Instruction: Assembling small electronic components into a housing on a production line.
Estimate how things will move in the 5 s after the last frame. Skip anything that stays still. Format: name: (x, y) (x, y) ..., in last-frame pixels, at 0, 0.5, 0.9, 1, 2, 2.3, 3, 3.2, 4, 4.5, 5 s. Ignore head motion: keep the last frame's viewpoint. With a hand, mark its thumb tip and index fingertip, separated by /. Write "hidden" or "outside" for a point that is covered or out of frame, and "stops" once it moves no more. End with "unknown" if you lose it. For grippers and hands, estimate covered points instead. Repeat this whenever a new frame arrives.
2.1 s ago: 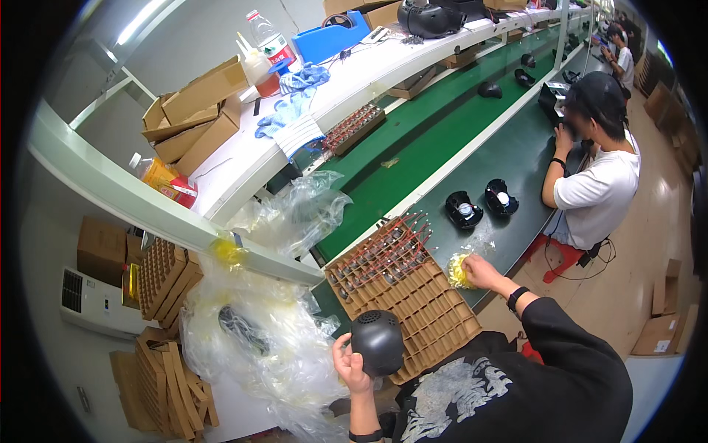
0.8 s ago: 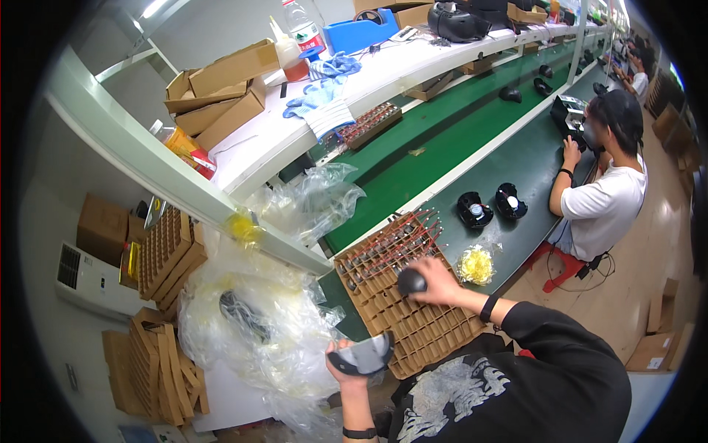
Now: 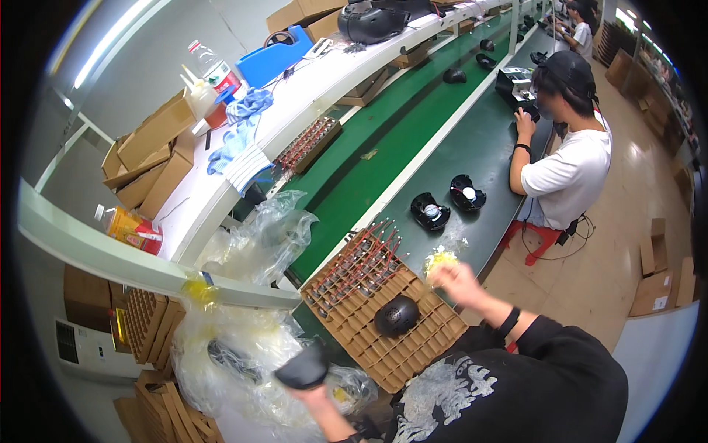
black domed housing half: (303, 369) (350, 346) (370, 314) (369, 305) (369, 160) stops
black housing half with grille: (396, 316) (396, 316) (395, 317) (395, 318) (392, 321) (387, 326) (355, 390) (355, 396) (352, 383) (357, 371) (359, 359)
small wired speaker: hidden hidden hidden hidden hidden hidden (366, 288) (369, 281) (391, 329) (393, 327) (358, 370)
left hand: (279, 374)/(289, 356) (315, 342)/(326, 347) (341, 321)/(350, 305) (345, 317)/(356, 301) (349, 354)/(353, 345) (350, 354)/(353, 344) (332, 397)/(350, 375) (333, 403)/(347, 381) (331, 388)/(350, 367) (328, 375)/(353, 350) (329, 367)/(354, 344)
right hand: (433, 276)/(428, 278) (445, 266)/(452, 254) (404, 329)/(381, 280) (395, 329)/(373, 285) (410, 330)/(376, 309) (390, 325)/(381, 314) (375, 290)/(373, 284) (372, 283)/(369, 280) (400, 329)/(395, 321) (401, 332)/(389, 320) (377, 378)/(356, 365)

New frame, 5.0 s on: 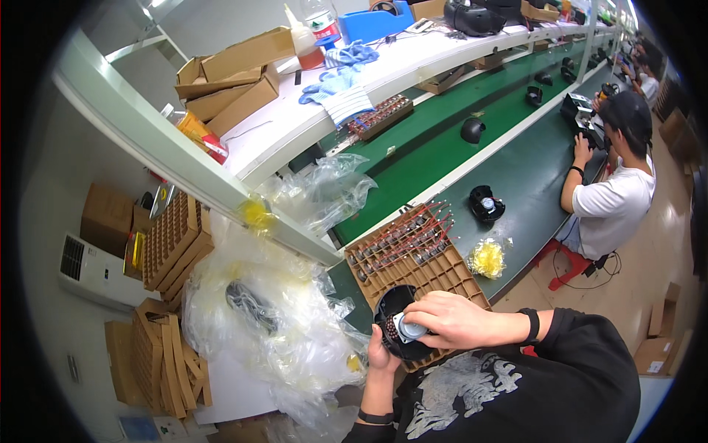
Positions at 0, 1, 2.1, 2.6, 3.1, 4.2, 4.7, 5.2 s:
black housing half with grille: (400, 322) (411, 328) (463, 303) (533, 214) stops
small wired speaker: (409, 327) (408, 327) (457, 302) (536, 211) hidden (539, 212) stops
black domed housing half: hidden hidden hidden hidden (265, 312) (280, 315) (323, 361) (313, 398)
black housing half with grille: hidden hidden hidden hidden (263, 309) (280, 312) (324, 357) (314, 393)
clear plastic bag: (293, 338) (293, 338) (293, 338) (293, 338) (300, 339) (293, 344) (308, 363) (328, 351)
left hand: (369, 324)/(398, 308) (373, 323)/(398, 306) (419, 299)/(444, 293) (309, 372)/(308, 369) (289, 328)/(296, 325) (287, 319)/(266, 319) (322, 363)/(304, 358) (284, 407)/(286, 385)
right hand: (424, 339)/(410, 320) (415, 344)/(413, 325) (472, 286)/(465, 280) (543, 221)/(540, 222) (543, 231)/(543, 228) (373, 357)/(365, 344) (344, 362)/(331, 341) (354, 302)/(351, 304)

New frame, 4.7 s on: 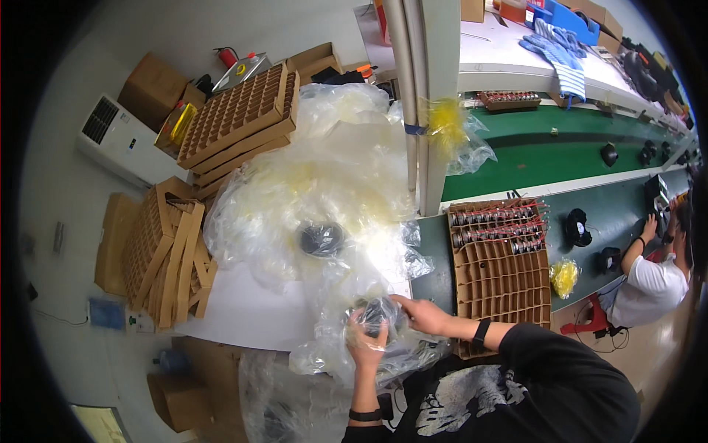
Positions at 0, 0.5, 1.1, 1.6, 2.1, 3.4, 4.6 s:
black domed housing half: (376, 318) (360, 362) (428, 327) (508, 315) (556, 306) (547, 316) (495, 320)
black housing half with grille: (379, 315) (364, 356) (429, 320) (502, 309) (547, 304) (536, 308) (515, 271)
clear plastic bag: (360, 316) (375, 306) (367, 315) stops
left hand: (384, 322)/(363, 311) (335, 370)/(338, 339) (431, 351)/(409, 318) (492, 302)/(488, 286) (549, 297)/(539, 279) (535, 306)/(524, 284) (443, 286)/(460, 299)
right hand: (403, 328)/(395, 299) (428, 264)/(424, 265) (447, 337)/(457, 317) (504, 335)/(509, 329) (575, 314)/(572, 316) (557, 320)/(563, 271) (515, 284)/(528, 259)

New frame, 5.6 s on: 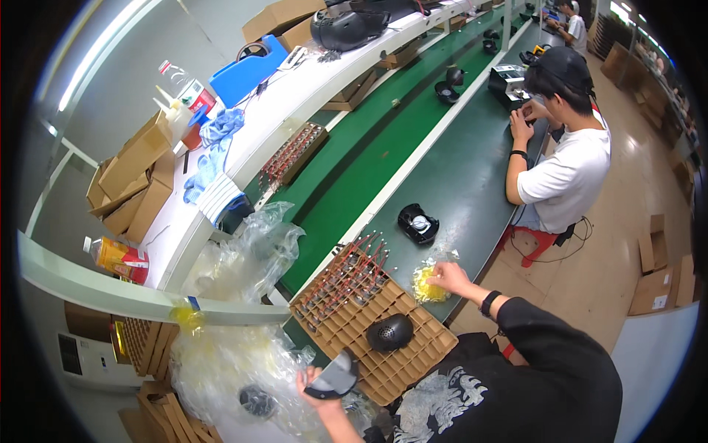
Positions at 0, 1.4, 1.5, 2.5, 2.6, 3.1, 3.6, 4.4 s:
black domed housing half: (334, 377) (386, 146) stops
black housing half with grille: (389, 332) (389, 332) (389, 332) (338, 386) (337, 391) (334, 402) (332, 378) (327, 392)
small wired speaker: hidden hidden hidden (365, 312) (361, 299) (351, 290) (380, 349) (384, 341)
left hand: (294, 372)/(307, 377) (351, 376)/(354, 369) (350, 374)/(353, 367) (318, 401)/(341, 372) (319, 405)/(339, 378) (321, 412)/(334, 388) (321, 390)/(336, 373) (310, 399)/(334, 368)
right hand: (429, 280)/(437, 275) (346, 260)/(342, 247) (358, 289)/(346, 271) (367, 322)/(369, 321) (366, 302)/(365, 299) (360, 297)/(361, 292) (384, 349)/(377, 344) (392, 344)/(377, 334)

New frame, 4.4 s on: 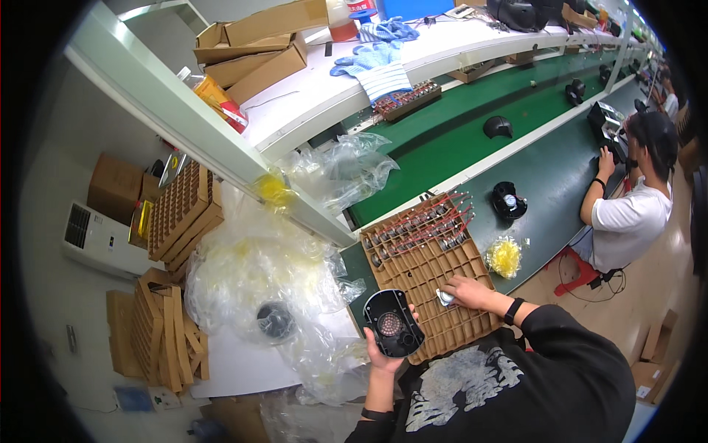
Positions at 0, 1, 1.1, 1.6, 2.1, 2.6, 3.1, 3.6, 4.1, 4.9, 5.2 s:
black housing half with grille: (393, 323) (426, 315) (426, 315) (448, 312) (523, 257) (554, 204) (534, 228) (534, 228) hidden hidden hidden
small wired speaker: (445, 296) (421, 318) (421, 318) (437, 311) (520, 260) (558, 203) hidden hidden hidden hidden hidden
black domed housing half: (275, 320) (275, 320) (275, 320) (275, 320) (275, 320) (275, 320) (275, 320) (275, 320) (279, 334) (312, 356) (304, 372)
black housing half with grille: (275, 322) (275, 322) (275, 322) (275, 322) (275, 322) (275, 322) (275, 322) (275, 322) (279, 336) (311, 358) (302, 376)
clear plastic bag: (319, 349) (319, 349) (319, 349) (319, 349) (319, 349) (319, 349) (305, 365) (318, 360) (312, 364) (339, 374) (328, 345)
left hand: (362, 329)/(396, 304) (397, 312)/(424, 302) (396, 311)/(425, 302) (414, 305)/(440, 297) (396, 333)/(411, 324) (336, 367)/(343, 361) (311, 353)/(309, 351) (354, 357)/(346, 350) (341, 369)/(335, 360) (347, 367)/(343, 358) (340, 393)/(336, 385)
right hand: (450, 302)/(441, 288) (432, 327)/(419, 308) (433, 327)/(420, 308) (451, 291)/(449, 271) (542, 258)/(539, 255) (563, 216)/(558, 218) (463, 308)/(454, 284) (347, 352)/(332, 347) (353, 375)/(330, 376) (341, 333)/(318, 328) (329, 299)/(314, 295)

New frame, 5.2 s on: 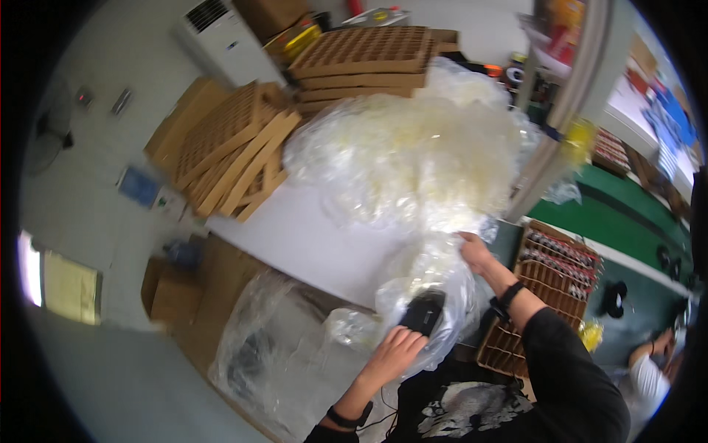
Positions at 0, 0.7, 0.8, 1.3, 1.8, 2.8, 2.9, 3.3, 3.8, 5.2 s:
black domed housing half: (423, 313) (366, 277) (407, 286) (538, 309) (561, 338) (554, 335) (560, 333) (587, 309) (552, 315) (627, 231)
black housing half with grille: (420, 317) (363, 283) (405, 292) (552, 309) (587, 340) (580, 344) (587, 342) (625, 323) (581, 326) (534, 324)
clear plastic bag: (426, 293) (457, 266) stops
left hand: (414, 351)/(421, 342) (331, 322)/(338, 278) (361, 321)/(381, 280) (503, 294)/(515, 290) (564, 303)/(569, 308) (580, 332)/(581, 312) (583, 337)/(584, 311) (605, 361)/(621, 334) (588, 330)/(584, 295) (509, 292)/(523, 306)
right hand: (460, 253)/(447, 237) (465, 260)/(482, 216) (476, 293)/(480, 237) (549, 343)/(578, 318) (569, 383)/(595, 361) (584, 364)/(587, 362) (596, 364)/(595, 363) (651, 365)/(646, 374) (578, 338)/(580, 339) (618, 242)/(607, 239)

